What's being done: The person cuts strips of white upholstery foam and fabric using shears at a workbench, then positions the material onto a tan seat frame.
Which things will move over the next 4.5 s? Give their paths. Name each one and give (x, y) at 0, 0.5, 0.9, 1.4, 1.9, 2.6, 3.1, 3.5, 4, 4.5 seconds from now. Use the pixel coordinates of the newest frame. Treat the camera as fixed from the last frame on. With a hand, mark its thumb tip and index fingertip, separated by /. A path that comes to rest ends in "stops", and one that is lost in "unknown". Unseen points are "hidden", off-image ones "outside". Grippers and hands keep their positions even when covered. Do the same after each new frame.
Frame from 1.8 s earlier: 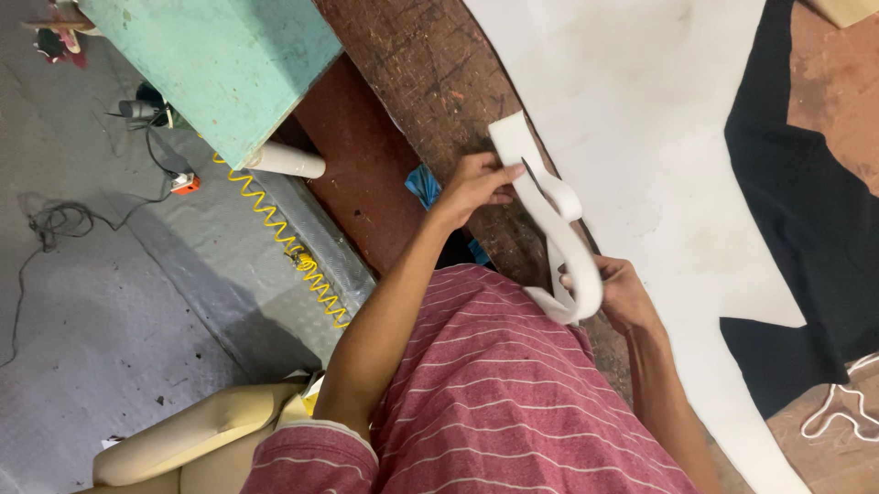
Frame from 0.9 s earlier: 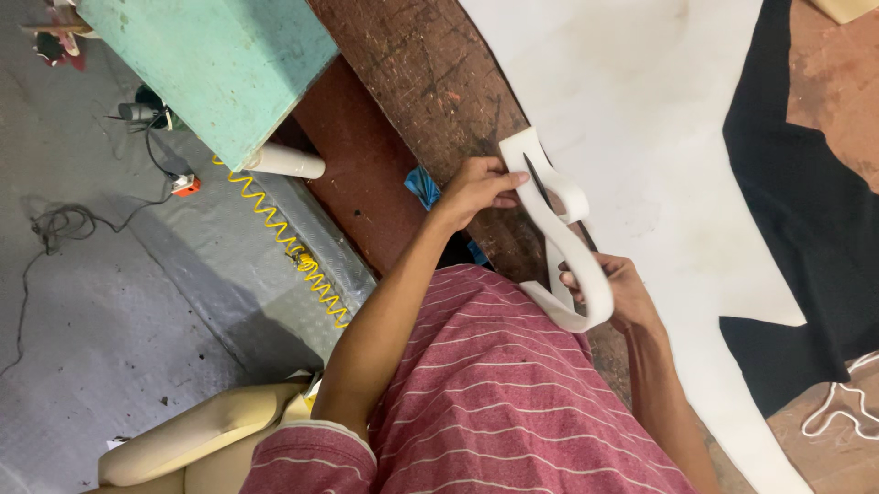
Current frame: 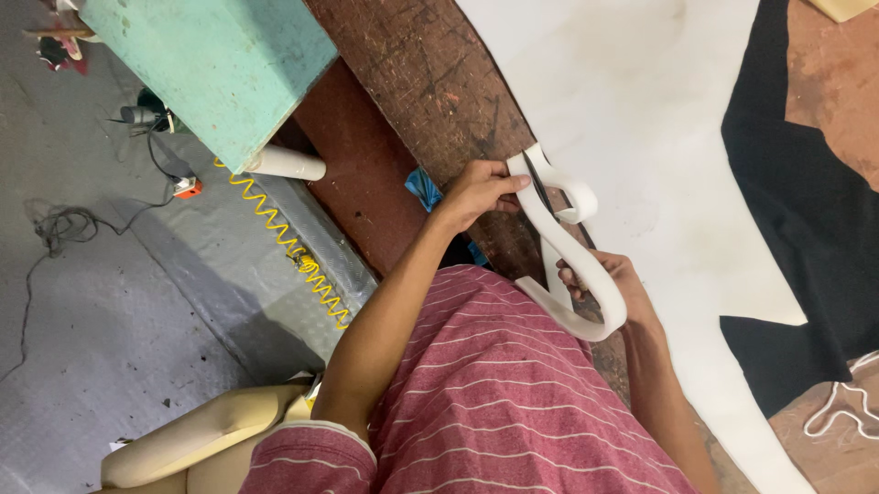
large metal shears: (555, 220) (558, 221) (610, 216) (662, 242) (673, 257) (673, 317) (760, 430) outside outside outside
narrow white foam strips: (569, 247) (561, 253) (562, 207) (652, 110) (673, 62) outside hidden hidden hidden hidden
large white foam sheet: (643, 144) (643, 144) (643, 144) (643, 144) (643, 144) (643, 144) (643, 144) (643, 144) (636, 281) (651, 279)
left hand: (523, 178)/(527, 179) (520, 182)/(523, 179) (513, 119)/(501, 114) (679, 41)/outside unknown
right hand: (574, 271)/(564, 262) (569, 269)/(566, 259) (599, 264)/(596, 258) (631, 281)/(637, 274) (640, 290)/(651, 287) (631, 340)/(636, 340) (723, 450)/(727, 445) outside outside outside

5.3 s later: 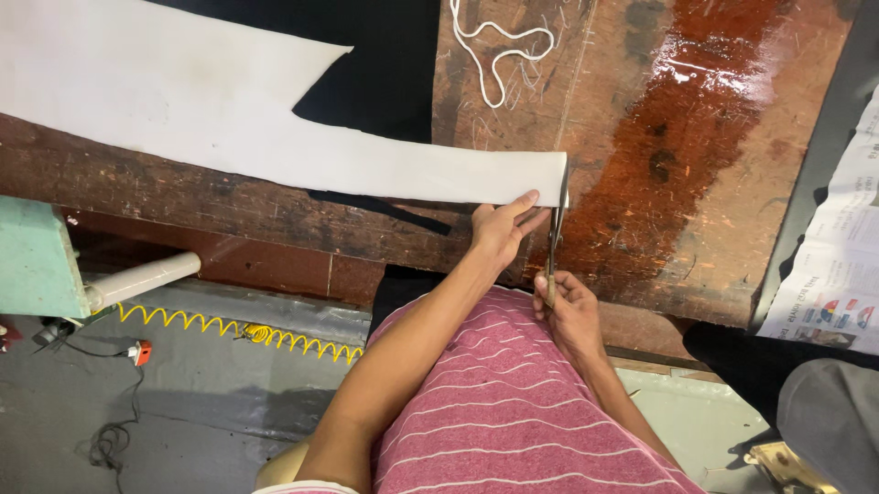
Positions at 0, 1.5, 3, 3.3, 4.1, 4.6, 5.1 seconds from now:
large metal shears: (555, 236) (580, 239) (596, 245) (594, 242) (594, 237) (578, 231) (572, 227)
large white foam sheet: (213, 96) (248, 129) (390, 182) (393, 182) (388, 182) (385, 183) (380, 182)
left hand: (532, 196)/(525, 188) (526, 207)/(527, 201) (533, 233)/(535, 221) (534, 234)/(535, 221) (526, 231)/(527, 219) (515, 223)/(522, 215) (495, 217)/(504, 211)
right hand: (540, 281)/(539, 279) (576, 274)/(574, 273) (628, 278)/(635, 270) (627, 276)/(635, 268) (633, 268)/(632, 261) (618, 261)/(624, 256) (613, 258)/(617, 251)

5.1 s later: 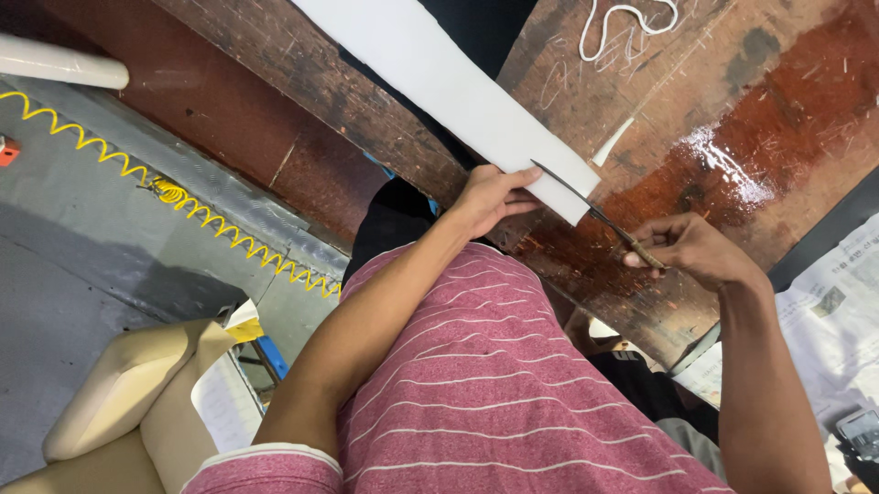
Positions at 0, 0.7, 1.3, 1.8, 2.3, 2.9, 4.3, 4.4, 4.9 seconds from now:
large metal shears: (602, 217) (595, 210) (580, 196) (568, 185) (564, 179) (549, 166) (515, 145) (513, 143) (502, 133)
large white foam sheet: (433, 75) (426, 70) (424, 66) (420, 61) (413, 52) (403, 43) (377, 14) (372, 10) (373, 1)
left hand: (536, 172)/(540, 172) (519, 160)/(524, 163) (521, 165)/(527, 167) (510, 152)/(517, 154) (497, 137)/(505, 141) (491, 132)/(498, 136) (458, 113)/(468, 121) (457, 113)/(466, 120) (445, 97)/(455, 104)
right hand: (629, 261)/(631, 257) (620, 251)/(623, 247) (607, 239)/(612, 237) (597, 229)/(601, 227) (595, 226)/(597, 222) (581, 210)/(582, 201) (549, 191)/(553, 184) (547, 190)/(551, 184) (536, 181)/(541, 174)

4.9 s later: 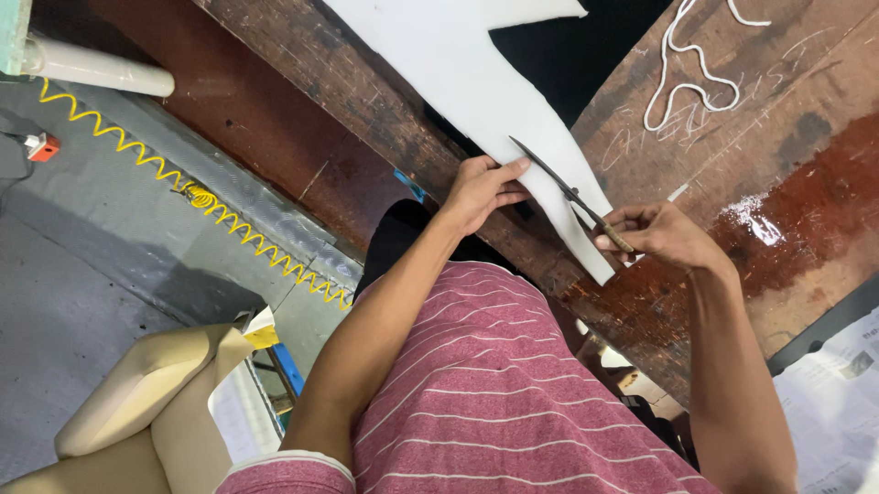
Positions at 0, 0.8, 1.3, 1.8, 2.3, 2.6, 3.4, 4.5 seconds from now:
large metal shears: (571, 195) (560, 178) (556, 175) (547, 171) (539, 165) (534, 159) (515, 146) (492, 128)
large white foam sheet: (464, 69) (459, 53) (457, 50) (450, 44) (451, 46) (449, 43) (444, 37) (441, 15)
left hand: (522, 160)/(527, 164) (508, 141)/(512, 147) (489, 124)/(496, 129) (478, 123)/(486, 126) (487, 133)/(493, 137) (484, 130)/(492, 134) (465, 116)/(474, 121) (432, 82)/(443, 87)
right hand: (604, 244)/(605, 235) (592, 225)/(591, 216) (587, 224)/(588, 215) (581, 220)/(583, 213) (569, 213)/(570, 204) (567, 207)/(569, 200) (547, 193)/(550, 187) (518, 175)/(524, 169)

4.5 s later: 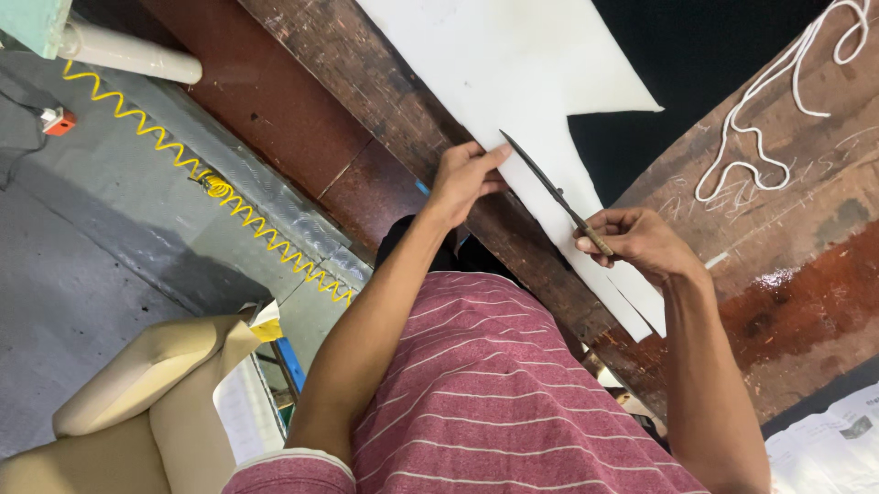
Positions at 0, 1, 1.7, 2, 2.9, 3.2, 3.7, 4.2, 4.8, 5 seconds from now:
large metal shears: (558, 196) (533, 168) (519, 151) (511, 142) (491, 120) (481, 105) (460, 82) (454, 82) (452, 78) (446, 76)
large white foam sheet: (522, 85) (510, 59) (506, 51) (507, 49) (500, 44) (496, 33) (492, 29) (477, 6) outside outside
left hand: (504, 147)/(511, 149) (491, 138)/(499, 141) (477, 117)/(485, 119) (479, 120)/(487, 122) (458, 97)/(464, 103) (457, 99)/(464, 105) (456, 104)/(464, 111) (418, 57)/(421, 65) (397, 23)/(407, 32) (399, 28)/(410, 35)
right hand: (581, 247)/(583, 238) (553, 219)/(558, 217) (542, 202)/(548, 200) (533, 191)/(542, 191) (513, 167)/(524, 167) (503, 152)/(513, 152) (483, 130)/(493, 130) (477, 132)/(485, 130) (475, 130)/(482, 129) (469, 128)/(476, 127)

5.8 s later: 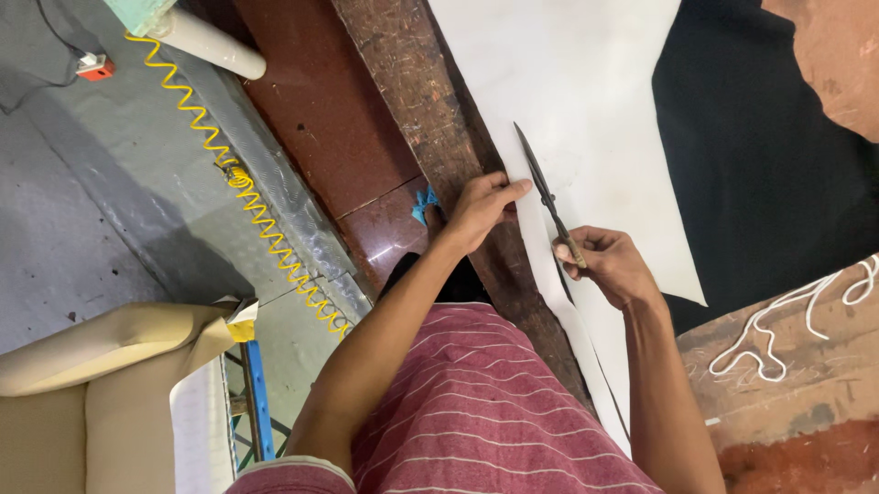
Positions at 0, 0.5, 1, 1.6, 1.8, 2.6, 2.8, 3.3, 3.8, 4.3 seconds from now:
large metal shears: (548, 200) (542, 191) (530, 166) (520, 144) (521, 144) (499, 111) (494, 102) (481, 72) (473, 60) (474, 59)
large white foam sheet: (591, 144) (587, 131) (582, 125) (578, 112) (577, 107) (562, 75) (561, 70) (561, 49) (558, 36) (558, 34)
left hand: (526, 183)/(529, 186) (509, 141)/(509, 148) (506, 135)/(508, 141) (504, 137)/(507, 144) (493, 118)/(497, 125) (472, 84)/(477, 90) (472, 87)/(477, 94) (469, 88)/(474, 96) (447, 48)/(448, 61) (436, 4)/(438, 14)
right hand: (555, 253)/(558, 248) (548, 241)/(552, 241) (539, 216)/(544, 219) (529, 191)/(534, 193) (529, 192)/(533, 194) (507, 160)/(515, 163) (502, 149)/(511, 153) (492, 120)/(500, 124) (486, 107)/(493, 111) (485, 107)/(492, 113)

